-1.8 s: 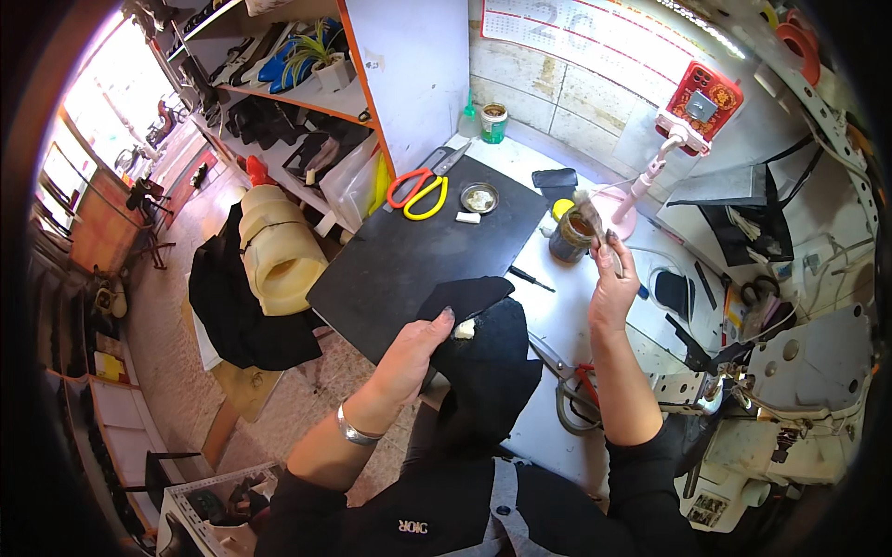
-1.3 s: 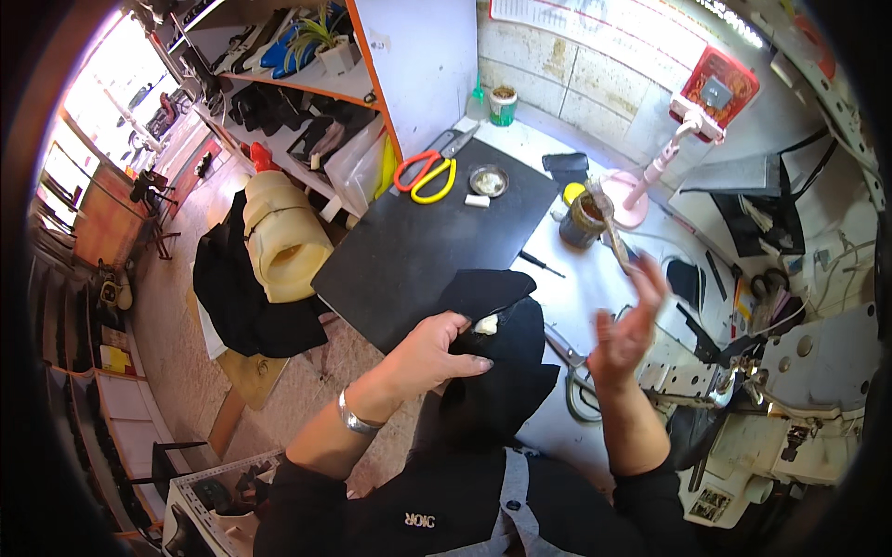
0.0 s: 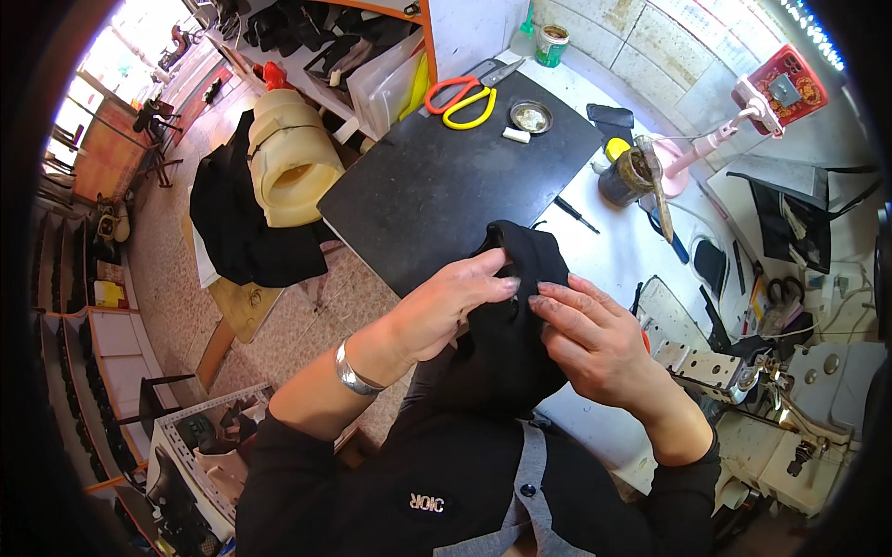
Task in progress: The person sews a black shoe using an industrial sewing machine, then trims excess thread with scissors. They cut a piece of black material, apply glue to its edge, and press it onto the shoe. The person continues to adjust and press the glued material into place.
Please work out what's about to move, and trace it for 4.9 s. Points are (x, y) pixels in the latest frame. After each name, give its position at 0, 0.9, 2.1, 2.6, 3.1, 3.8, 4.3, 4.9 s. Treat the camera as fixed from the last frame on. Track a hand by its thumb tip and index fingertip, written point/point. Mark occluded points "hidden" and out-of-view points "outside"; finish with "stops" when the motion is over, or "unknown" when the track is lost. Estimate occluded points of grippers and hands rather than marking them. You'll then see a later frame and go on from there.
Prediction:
black shoe upper: (510, 320) (535, 307) (530, 295) (537, 252) (531, 284) (539, 292) (552, 310) (506, 359)
left hand: (513, 286)/(537, 257) (548, 299)/(548, 227) (530, 259)/(539, 256) (535, 263)/(501, 286) (517, 288)/(494, 292) (530, 301)/(527, 247) (543, 294)/(514, 292) (526, 361)/(528, 316)
right hand: (556, 345)/(558, 341) (558, 310)/(563, 299) (545, 315)/(542, 307) (528, 322)/(529, 317) (581, 268)/(587, 265) (584, 276)/(598, 289) (603, 305)/(575, 293) (571, 351)/(547, 334)

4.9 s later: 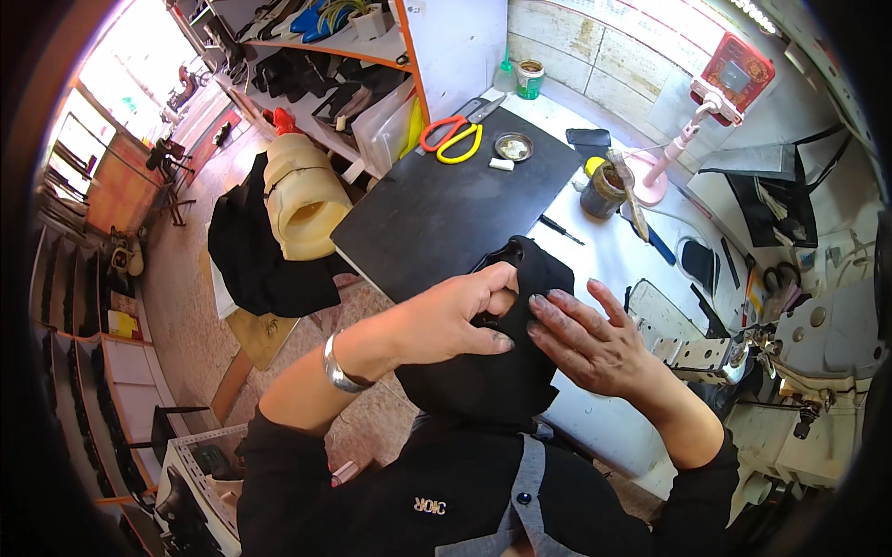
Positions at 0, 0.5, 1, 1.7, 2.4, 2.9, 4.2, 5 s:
black shoe upper: (495, 348) (466, 351) (461, 345) (461, 342) (454, 341) (434, 259) (407, 273) (407, 276)
left hand: (510, 347)/(509, 307) (464, 348)/(478, 308) (474, 324)/(493, 291) (474, 292)/(490, 272) (470, 291)/(498, 263) (442, 259)/(451, 231) (419, 300)/(435, 283) (423, 308)/(444, 287)
right hand: (556, 342)/(530, 326) (515, 350)/(497, 335) (510, 333)/(513, 336) (510, 327)/(510, 323) (508, 329)/(477, 313) (475, 276)/(459, 252) (446, 272)/(445, 270) (446, 255)/(447, 253)

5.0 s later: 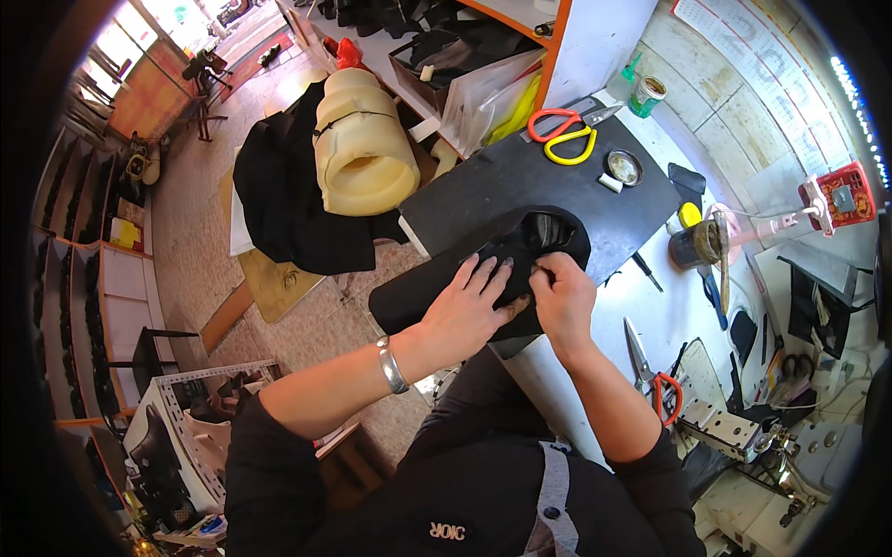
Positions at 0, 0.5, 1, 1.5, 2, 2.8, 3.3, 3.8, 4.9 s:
left hand: (493, 318)/(521, 300) (493, 320)/(510, 303) (498, 321)/(510, 298) (511, 268)/(509, 251) (511, 270)/(505, 257) (505, 262)/(500, 256) (505, 262)/(501, 248) (527, 327)/(525, 288) (505, 286)/(501, 262)
right hand: (536, 268)/(536, 267) (515, 299)/(523, 278) (535, 307)/(535, 283) (536, 304)/(542, 277) (536, 301)/(541, 256) (532, 290)/(540, 255) (539, 294)/(527, 264) (538, 294)/(526, 261) (528, 291)/(531, 275)

